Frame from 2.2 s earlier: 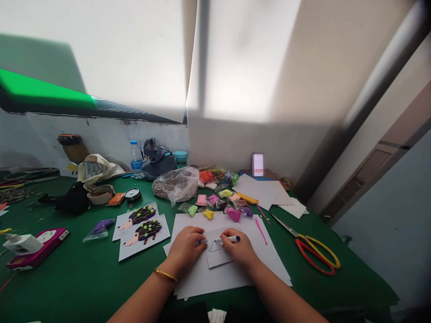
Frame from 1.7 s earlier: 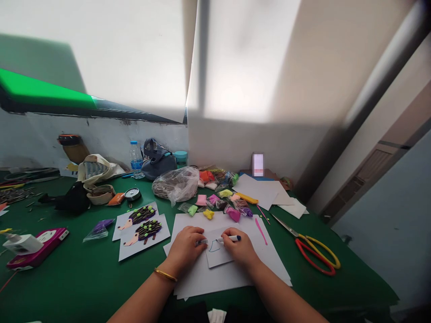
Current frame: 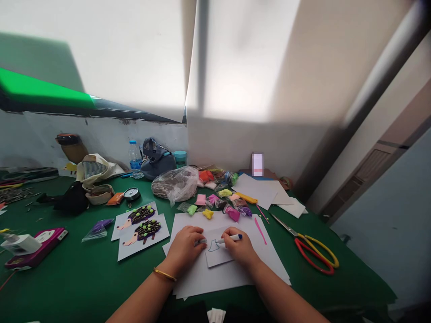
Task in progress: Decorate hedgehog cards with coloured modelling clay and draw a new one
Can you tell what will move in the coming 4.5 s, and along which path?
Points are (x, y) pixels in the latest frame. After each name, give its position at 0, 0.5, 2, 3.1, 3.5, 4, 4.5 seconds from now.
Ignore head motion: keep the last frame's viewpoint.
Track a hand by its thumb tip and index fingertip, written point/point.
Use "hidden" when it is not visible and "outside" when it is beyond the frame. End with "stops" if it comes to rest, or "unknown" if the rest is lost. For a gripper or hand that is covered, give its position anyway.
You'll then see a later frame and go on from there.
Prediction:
white marker pen with blue end: (230, 238) (228, 239) (228, 241) (225, 248) (229, 242) stops
right hand: (226, 235)/(224, 241) (224, 236)/(221, 242) (223, 238)/(221, 242) (219, 247)/(219, 249) (223, 240)/(223, 245) stops

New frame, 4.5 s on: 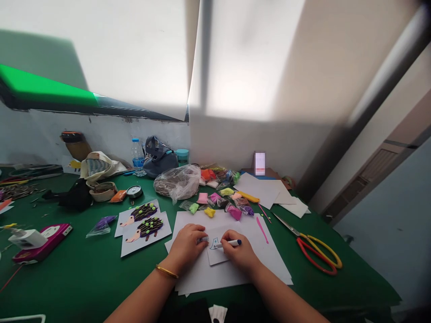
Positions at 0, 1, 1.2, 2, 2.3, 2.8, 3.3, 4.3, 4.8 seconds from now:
right hand: (223, 240)/(222, 244) (223, 240)/(223, 246) (223, 240)/(222, 245) (225, 238)/(225, 243) (224, 240)/(223, 246) (227, 232)/(227, 238) (223, 232)/(222, 236) (231, 241)/(229, 245) (230, 242)/(228, 246)

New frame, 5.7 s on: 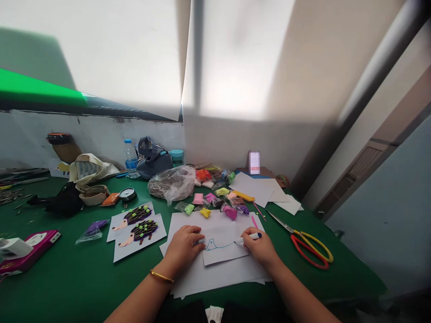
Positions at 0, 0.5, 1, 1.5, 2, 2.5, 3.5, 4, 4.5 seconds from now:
white marker pen with blue end: (249, 238) (229, 240) (224, 239) (227, 234) (243, 233) (248, 242) (250, 234) (251, 237) (250, 238)
right hand: (246, 235)/(243, 240) (225, 237)/(222, 238) (219, 237)/(215, 238) (223, 231)/(220, 233) (237, 229)/(234, 231) (244, 238)/(241, 241) (244, 230)/(242, 227) (247, 232)/(245, 238) (246, 233)/(244, 239)

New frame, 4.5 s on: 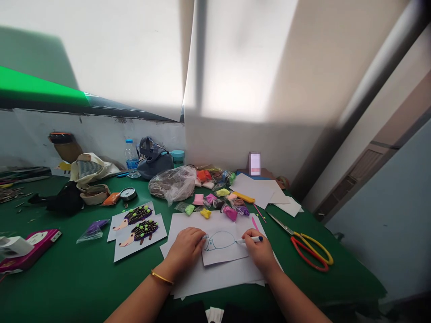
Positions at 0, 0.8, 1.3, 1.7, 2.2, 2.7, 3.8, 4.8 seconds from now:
white marker pen with blue end: (250, 240) (236, 249) stops
right hand: (247, 235)/(244, 241) (230, 247)/(227, 250) (230, 247)/(227, 250) stops

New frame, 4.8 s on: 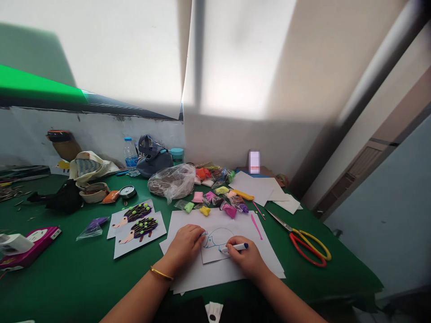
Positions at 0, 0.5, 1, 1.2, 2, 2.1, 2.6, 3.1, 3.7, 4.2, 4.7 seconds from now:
white marker pen with blue end: (235, 247) (235, 247) (236, 245) (236, 245) (235, 247) (235, 247) (236, 245) (244, 242) stops
right hand: (230, 245)/(227, 250) (229, 245)/(227, 250) (231, 242)/(228, 246) (231, 242)/(228, 246) (230, 246)/(227, 250) (230, 245)/(228, 250) (230, 242)/(228, 246) (237, 238)/(235, 243) (235, 240)/(234, 245) stops

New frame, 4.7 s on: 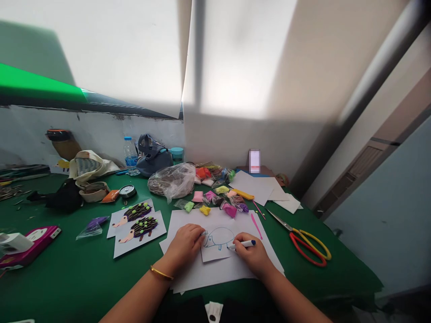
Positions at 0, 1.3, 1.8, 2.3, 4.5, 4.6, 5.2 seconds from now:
left hand: (204, 237)/(207, 234) (204, 236)/(206, 234) (220, 270)/(226, 270) (220, 270)/(226, 270) (221, 271)/(227, 268) stops

